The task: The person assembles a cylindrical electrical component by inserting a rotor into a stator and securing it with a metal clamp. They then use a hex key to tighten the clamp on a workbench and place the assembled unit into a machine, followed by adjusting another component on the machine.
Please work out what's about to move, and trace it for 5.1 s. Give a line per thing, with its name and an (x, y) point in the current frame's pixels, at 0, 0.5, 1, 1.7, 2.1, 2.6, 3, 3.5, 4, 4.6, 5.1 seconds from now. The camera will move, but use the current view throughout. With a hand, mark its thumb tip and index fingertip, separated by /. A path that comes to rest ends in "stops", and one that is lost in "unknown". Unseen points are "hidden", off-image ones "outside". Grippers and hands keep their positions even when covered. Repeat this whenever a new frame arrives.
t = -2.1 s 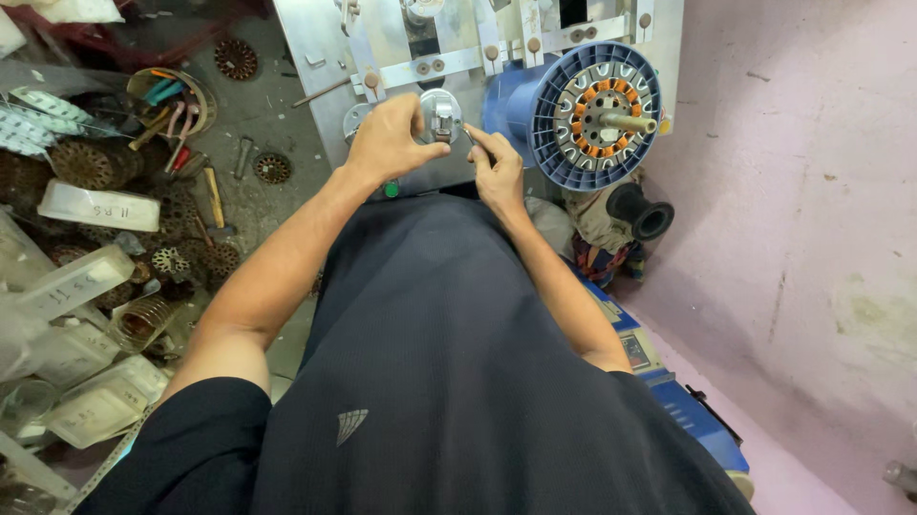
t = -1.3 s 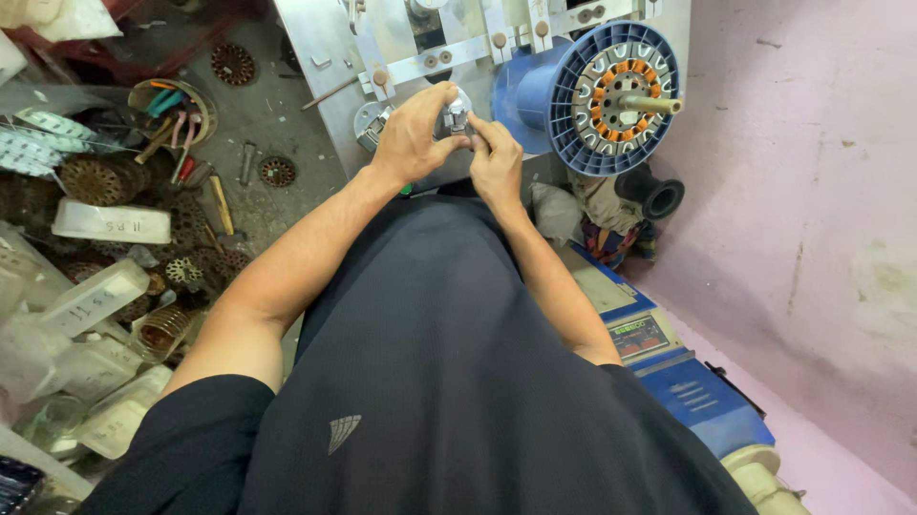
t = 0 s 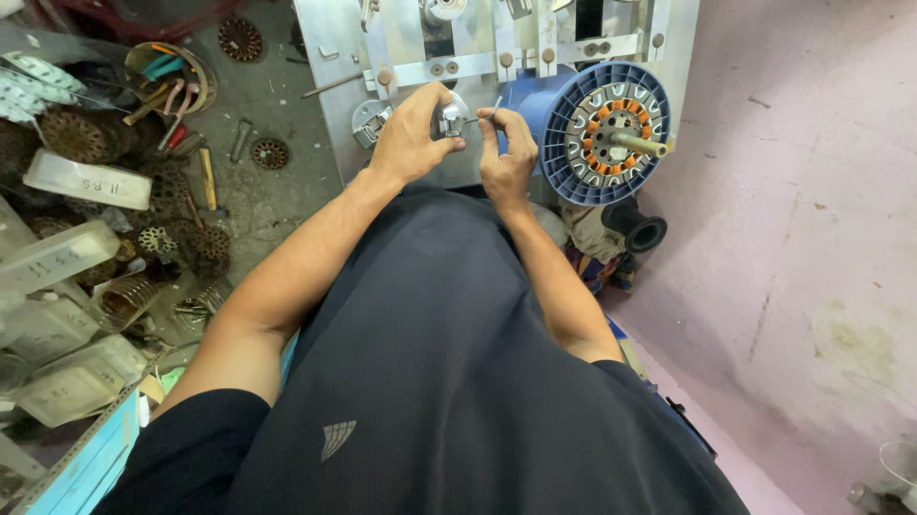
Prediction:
hex key: (477, 119) (484, 120) (492, 109) (480, 105) (488, 98) (488, 125) (487, 45) (477, 11) (480, 111) (474, 127) (468, 104)
left hand: (464, 146)/(446, 103) (471, 139)/(452, 97) (477, 144)/(457, 100) (476, 139)/(455, 96) (475, 143)/(457, 95) (464, 158)/(464, 110) (475, 152)/(442, 115) (473, 136)/(437, 129) (467, 148)/(433, 118) (464, 150)/(447, 104) (461, 149)/(445, 102)
right hand: (486, 118)/(488, 112) (471, 128)/(493, 103) (482, 113)/(477, 97) (483, 111)/(477, 101) (480, 103)/(484, 92) (497, 118)/(503, 112) (505, 46)/(512, 35) (498, 1)/outside (490, 106)/(499, 102) (478, 115)/(476, 109) (474, 102)/(475, 88)

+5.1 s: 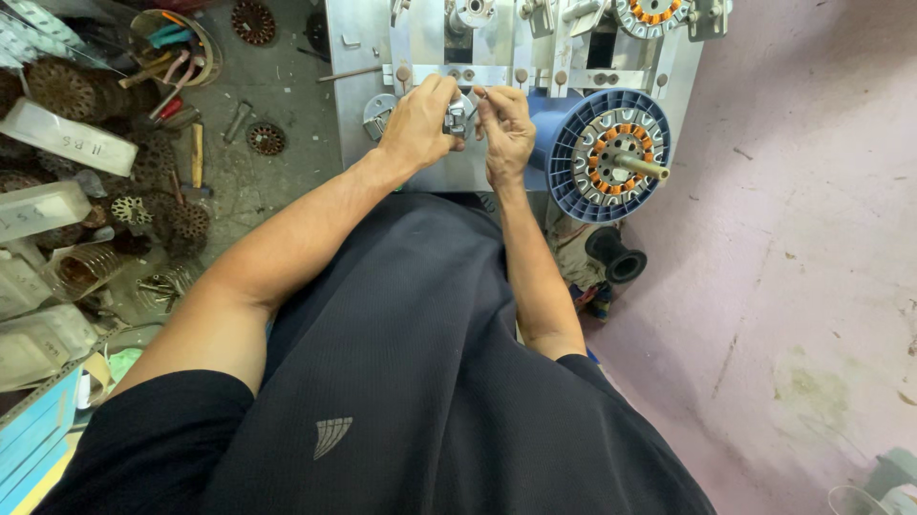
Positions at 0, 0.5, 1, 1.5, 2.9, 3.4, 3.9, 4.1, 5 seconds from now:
metal clamp head with round flange: (456, 119) (455, 117) (456, 118) (456, 118) (455, 117) (452, 118) (451, 119) (454, 120) (442, 133)
hex key: (474, 104) (478, 114) (502, 112) (502, 110) (478, 113) (482, 97) (471, 129) (471, 131) (461, 138)
right hand: (481, 104)/(484, 91) (480, 109)/(491, 90) (493, 103)/(493, 94) (484, 102)/(487, 92) (481, 108)/(478, 96) (480, 99)/(485, 91) (470, 123)/(464, 107) (467, 117)/(467, 109) (455, 108)/(461, 101)

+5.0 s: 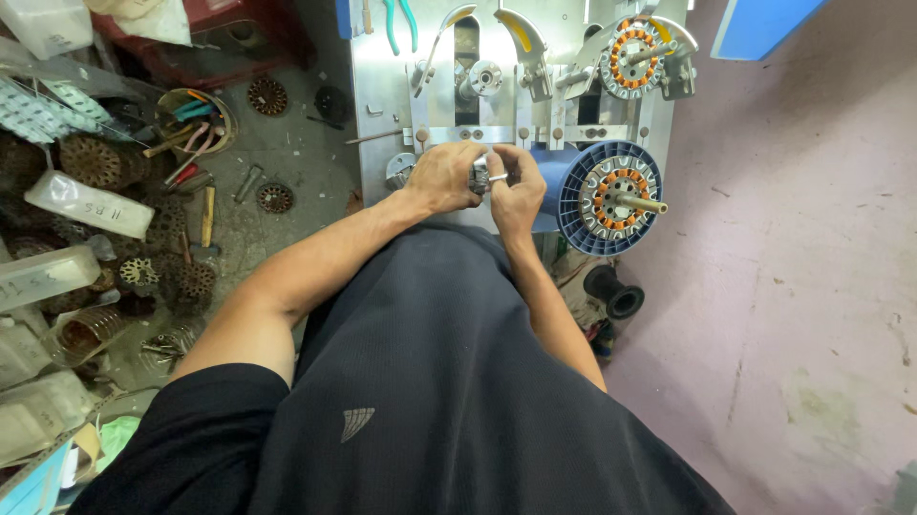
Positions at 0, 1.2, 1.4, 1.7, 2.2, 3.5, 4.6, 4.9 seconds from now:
metal clamp head with round flange: (400, 172) (400, 172) (400, 172) (400, 172) (409, 182) (473, 181) stops
hex key: (497, 177) (543, 131) (530, 159) (504, 186) (495, 195) (518, 182) (510, 183) (504, 179)
right hand: (492, 153)/(496, 147) (541, 134)/(535, 125) (512, 150)/(509, 136) (493, 185)/(491, 172) (490, 194)/(490, 185) (497, 163)/(504, 155) (486, 176)/(489, 173) (483, 172)/(487, 170)

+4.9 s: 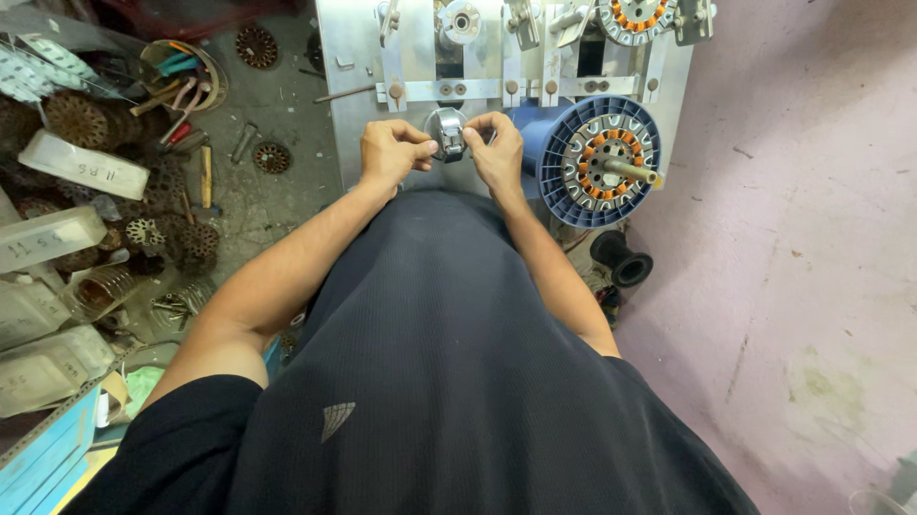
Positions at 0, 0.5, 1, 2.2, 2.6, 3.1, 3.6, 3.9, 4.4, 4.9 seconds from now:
metal clamp head with round flange: (450, 136) (448, 132) (447, 132) (433, 128) (438, 125) stops
hex key: (490, 137) hidden hidden hidden hidden (496, 134) (459, 119) (465, 115) (466, 114) (468, 122)
left hand: (433, 141)/(429, 140) (430, 136)/(415, 126) (429, 131)/(423, 118) (411, 128)/(408, 104) (429, 148)/(432, 90) (448, 148)/(436, 92) stops
right hand: (467, 129)/(472, 126) (466, 126)/(468, 119) (465, 126)/(468, 123) (445, 124)/(447, 116) (455, 115)/(458, 108) (481, 122)/(480, 111) (459, 121)/(460, 111) (453, 110)/(466, 108) (450, 118)/(463, 111) (448, 118)/(462, 112)

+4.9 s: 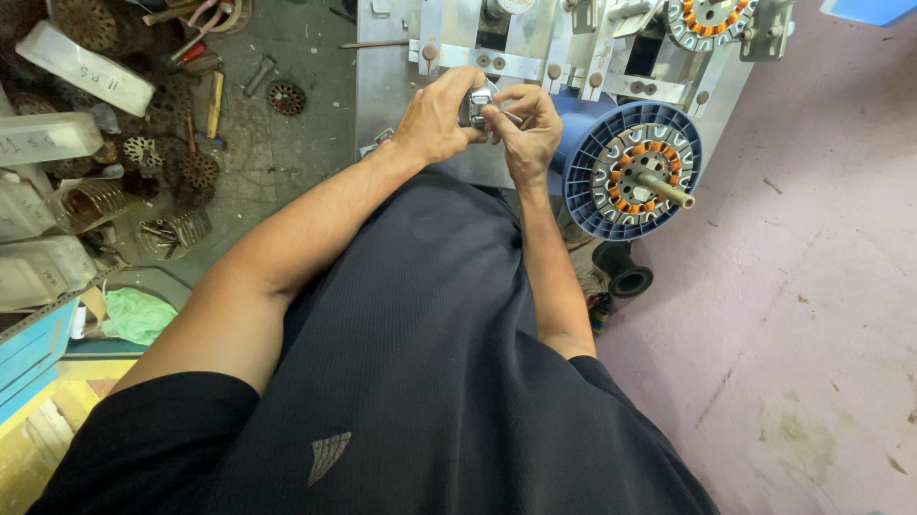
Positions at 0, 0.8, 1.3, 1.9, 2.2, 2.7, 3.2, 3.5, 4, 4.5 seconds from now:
metal clamp head with round flange: (479, 107) (480, 128) (473, 116) (468, 115) (469, 116) (472, 118) (473, 117) (473, 121) (475, 125) (462, 126)
cylindrical metal hub: (481, 94) (476, 100) (473, 104) (477, 105) (478, 107) (479, 107) hidden hidden hidden (468, 115)
hex key: (507, 116) (501, 138) (505, 113) (506, 113) (511, 114) (500, 134) (488, 137) stops
left hand: (487, 137)/(478, 81) (475, 153)/(474, 108) (489, 143)/(451, 134) (474, 144)/(471, 95) (475, 145)/(472, 96) (479, 149)/(474, 100) (479, 144)/(471, 102) (480, 153)/(475, 108) (480, 155)/(474, 110) (457, 153)/(461, 109)
right hand: (486, 108)/(503, 103) (505, 136)/(503, 130) (514, 115)/(515, 103) (501, 123)/(504, 117) (502, 122)/(505, 116) (484, 128)/(493, 125) (480, 132)/(492, 122) (482, 137)/(484, 131) (487, 132)/(483, 125) (497, 140)/(492, 125)

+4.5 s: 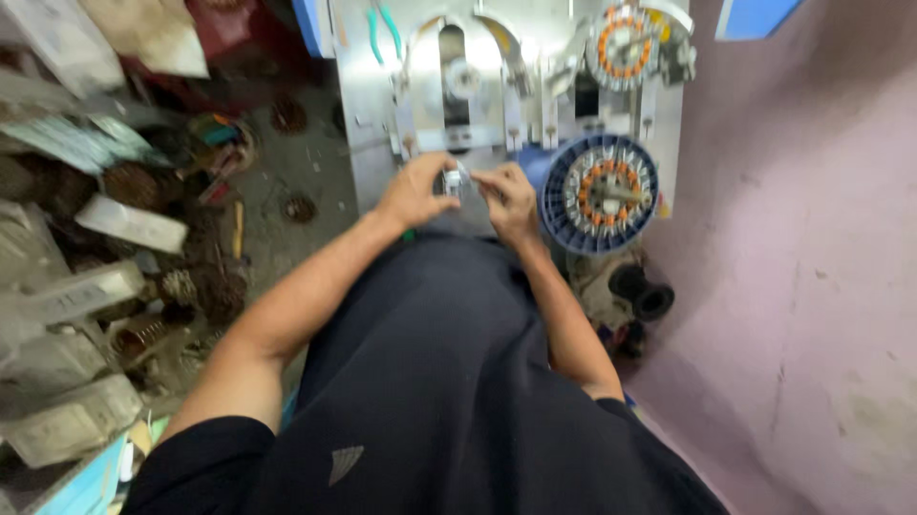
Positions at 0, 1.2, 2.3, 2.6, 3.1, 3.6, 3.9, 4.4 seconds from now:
metal clamp head with round flange: (453, 182) (461, 187) (454, 179) (456, 182) (462, 176) (458, 175) (450, 179) (459, 141)
cylindrical metal hub: (457, 173) hidden hidden hidden hidden (449, 170) (451, 167) (454, 100)
hex key: (479, 180) (485, 187) (482, 183) (479, 178) (489, 180) (493, 174) (481, 173) (471, 151)
left hand: (454, 205)/(449, 168) (456, 211)/(467, 165) (445, 197)/(472, 157) (446, 201)/(474, 165) (456, 201)/(469, 155) (428, 150)/(447, 192) (445, 145)/(462, 164) (462, 126)/(435, 87)
right hand: (484, 186)/(477, 174) (480, 192)/(480, 180) (479, 183)/(474, 174) (479, 183)/(474, 178) (481, 177)/(478, 165) (491, 175)/(491, 173) (480, 175)/(482, 170) (462, 102)/(462, 95)

